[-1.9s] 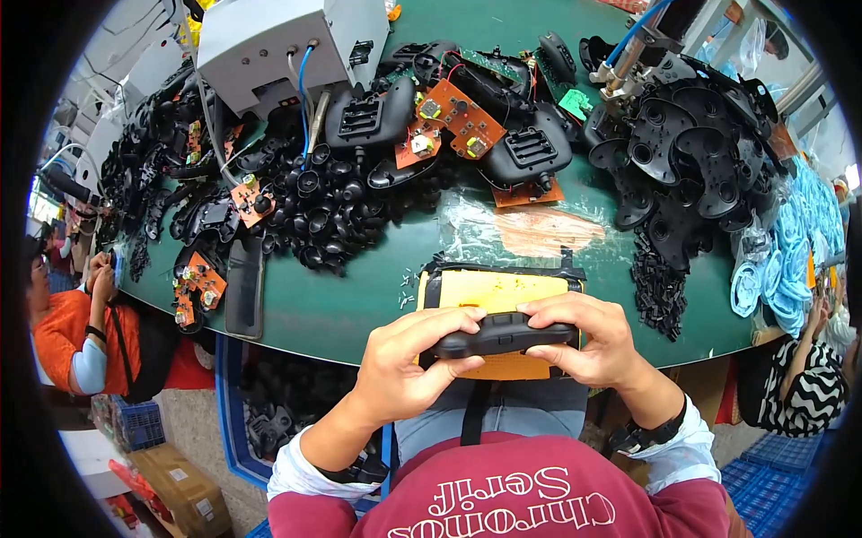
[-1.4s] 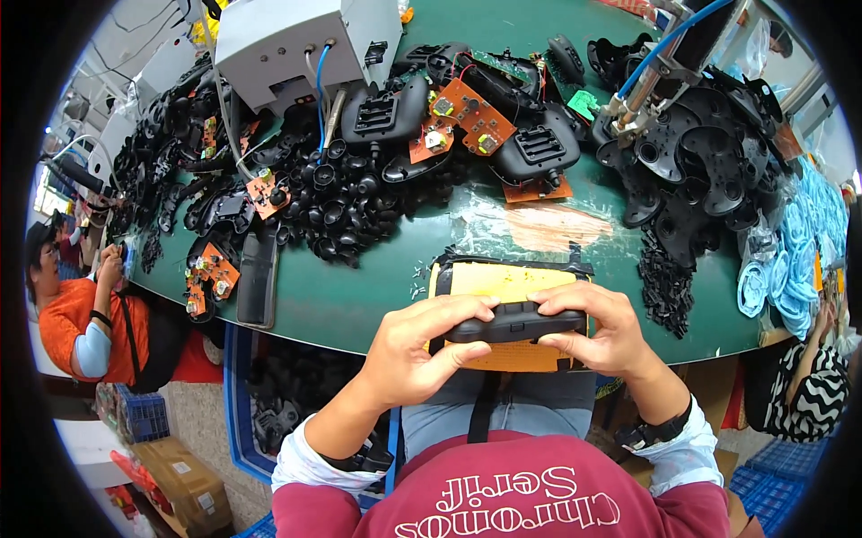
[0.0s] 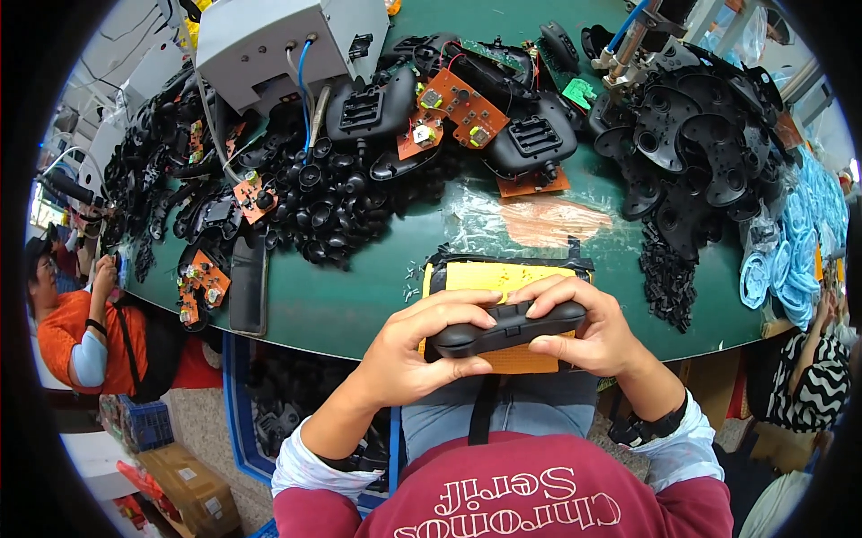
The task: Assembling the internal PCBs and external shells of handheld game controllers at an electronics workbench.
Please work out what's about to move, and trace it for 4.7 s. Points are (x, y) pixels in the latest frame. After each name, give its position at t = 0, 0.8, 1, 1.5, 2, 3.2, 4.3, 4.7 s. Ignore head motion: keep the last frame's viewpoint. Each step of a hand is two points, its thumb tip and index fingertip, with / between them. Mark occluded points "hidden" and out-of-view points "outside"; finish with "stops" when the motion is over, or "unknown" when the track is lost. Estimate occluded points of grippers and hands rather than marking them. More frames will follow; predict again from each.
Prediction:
assembled black game controller: (509, 330) (513, 323) (508, 319) (497, 318) (526, 294) (526, 321) (521, 318) (541, 318)
powered screwdriver with blue hose: (649, 30) (649, 30) (649, 30) (649, 30) (649, 30) (678, 286) (736, 298) (682, 353)
left hand: (489, 362)/(490, 320) (482, 364)/(481, 315) (474, 352)/(479, 309) (460, 346)/(464, 305) (482, 328)/(492, 290) (541, 305)/(545, 290) (531, 320)/(530, 308) (550, 342)/(555, 306)
right hand: (528, 347)/(534, 315) (532, 350)/(535, 312) (530, 343)/(532, 307) (534, 336)/(527, 303) (558, 320)/(558, 287) unknown

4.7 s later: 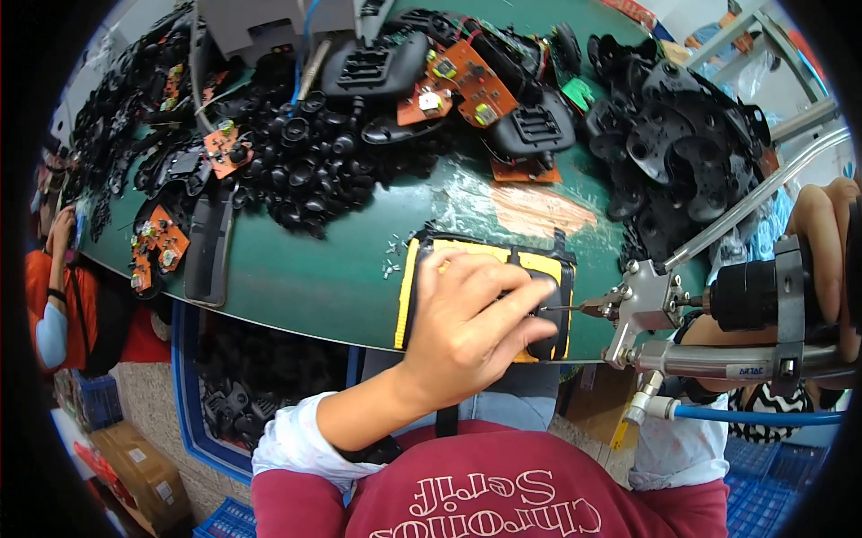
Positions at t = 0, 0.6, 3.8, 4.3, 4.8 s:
assembled black game controller: (519, 307) (494, 297) (486, 301) (487, 302) (504, 310)
powered screwdriver with blue hose: (754, 307) (673, 356) (692, 358) (445, 408) (768, 178)
left hand: (526, 331)/(535, 295) (493, 332)/(528, 312) (465, 358)/(478, 267) (456, 357)/(474, 269) (459, 318)/(471, 283)

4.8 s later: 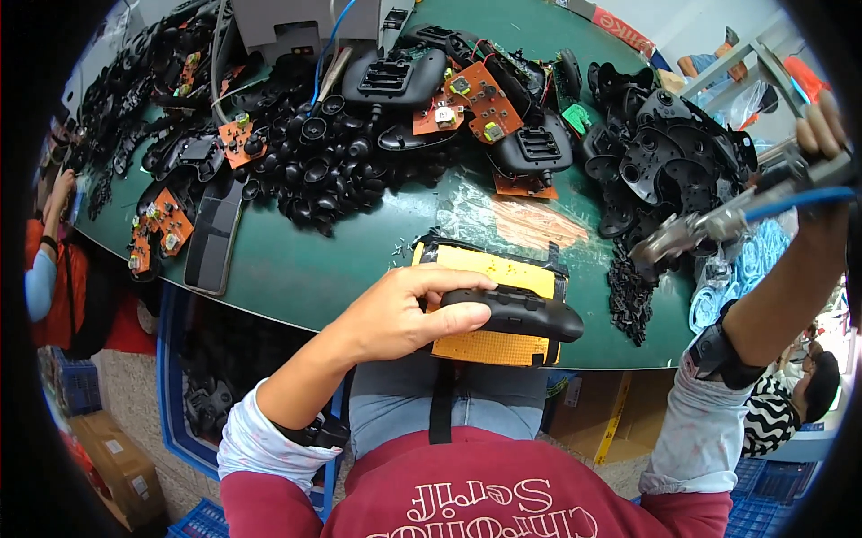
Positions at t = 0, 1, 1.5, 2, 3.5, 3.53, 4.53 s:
assembled black game controller: (515, 313) (506, 315) (472, 345) hidden hidden hidden hidden
powered screwdriver with blue hose: (761, 204) (730, 160) stops
black controller back shell: (392, 78) (392, 78) (392, 78) (392, 78) (532, 324) (517, 330) (494, 340)
orange circuit board with joysticks: (439, 117) (439, 117) (439, 117) (439, 117) (493, 318) (483, 311) (463, 296)
left hand: (472, 318)/(483, 287) (495, 327)/(481, 294) (442, 359)/(435, 322) (362, 433)/(376, 392) (496, 346)/(507, 294) (490, 330)/(492, 280) (461, 270)/(478, 265)

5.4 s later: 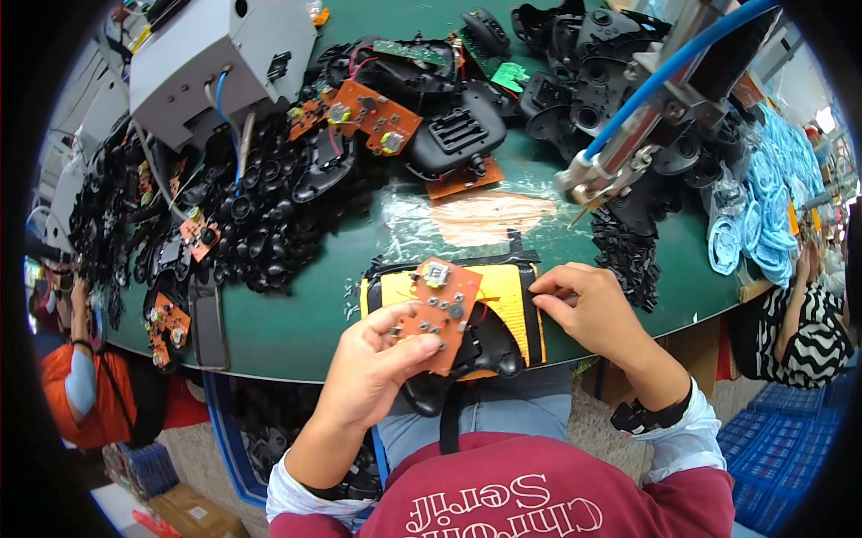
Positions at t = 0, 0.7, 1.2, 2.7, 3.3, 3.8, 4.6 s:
black controller back shell: (471, 352) (470, 344) (462, 348) (468, 346) (471, 340) (472, 336) (459, 327)
orange circuit board with joysticks: (438, 316) (457, 307) (460, 307) (485, 307) (475, 327) (470, 324) (458, 318)
small black button piece: (531, 292) (487, 321) hidden hidden hidden hidden hidden
left hand: (428, 334)/(429, 301) (461, 329)/(444, 305) (452, 331)/(449, 296) (464, 392)/(439, 354) (462, 387)/(434, 360) (456, 379)/(444, 352) (431, 372)/(420, 347)
right hand: (536, 301)/(535, 289) (493, 327)/(496, 317) (487, 336)/(470, 249) (519, 291)/(516, 261) (510, 317)/(504, 293) (507, 319)/(503, 295) (503, 321)/(478, 310)

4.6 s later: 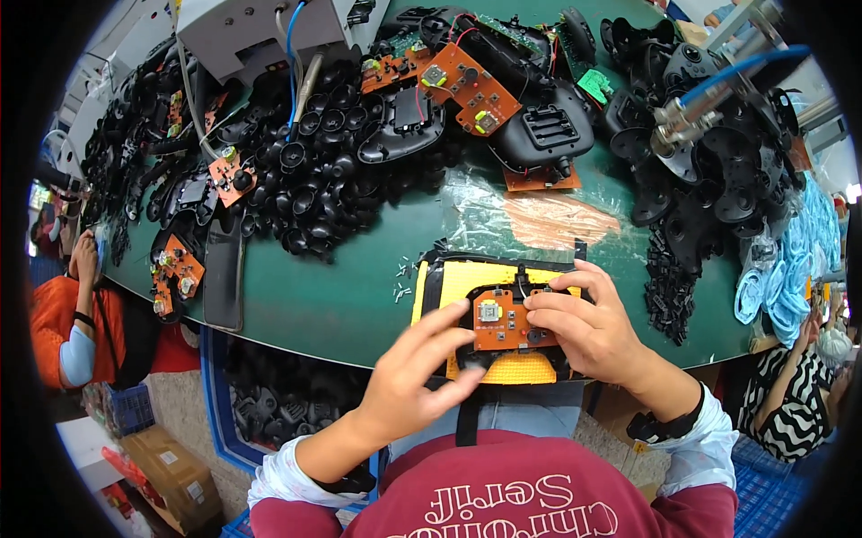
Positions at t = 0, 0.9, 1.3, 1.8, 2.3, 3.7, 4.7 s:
black thumbstick cap: hidden hidden (322, 266) (396, 295) (487, 316) stops
black thumbstick cap: hidden hidden (448, 215) (588, 300) (559, 311) stops
left hand: (473, 370)/(470, 343) (343, 261)/(321, 262) (331, 278)/(322, 276) (400, 311)/(397, 278) (485, 331)/(485, 303) (487, 334)/(500, 305) (479, 339)/(492, 308)
right hand: (552, 329)/(535, 315) (443, 241)/(424, 225) (464, 228)/(438, 211) (588, 310)/(588, 283) (564, 321)/(570, 308) (567, 330)/(563, 313) (559, 333)/(562, 315)

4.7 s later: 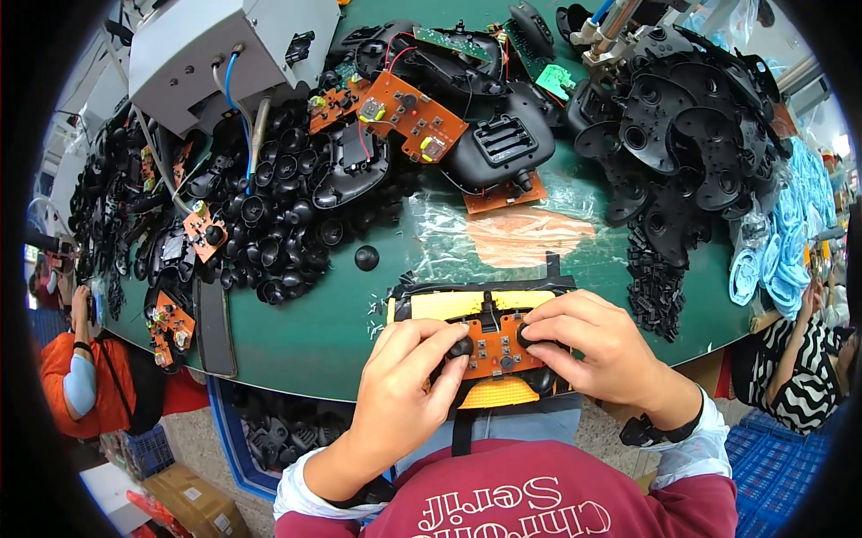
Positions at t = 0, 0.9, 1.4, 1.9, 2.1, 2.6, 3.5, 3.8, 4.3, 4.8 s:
black controller front shell: hidden hidden (560, 347) (471, 314) (505, 345) (542, 307) (541, 293) (543, 293) (496, 349) (495, 348)
left hand: (455, 366)/(463, 335) (427, 363)/(424, 330) (532, 393)/(537, 328) (474, 391)/(478, 335) (417, 362)/(418, 315) (485, 360)/(494, 345) (486, 358)/(498, 345) (487, 358)/(500, 344) (469, 371)/(445, 302) (469, 374)/(448, 312)
right hand: (536, 351)/(534, 335) (717, 212)/(717, 187) (565, 387)/(513, 371) (525, 358)/(527, 269) (553, 370)/(542, 306) (576, 349)/(581, 284) (561, 342)/(573, 276) (564, 341)/(575, 274) (538, 374)/(521, 325) (529, 380)/(514, 329)

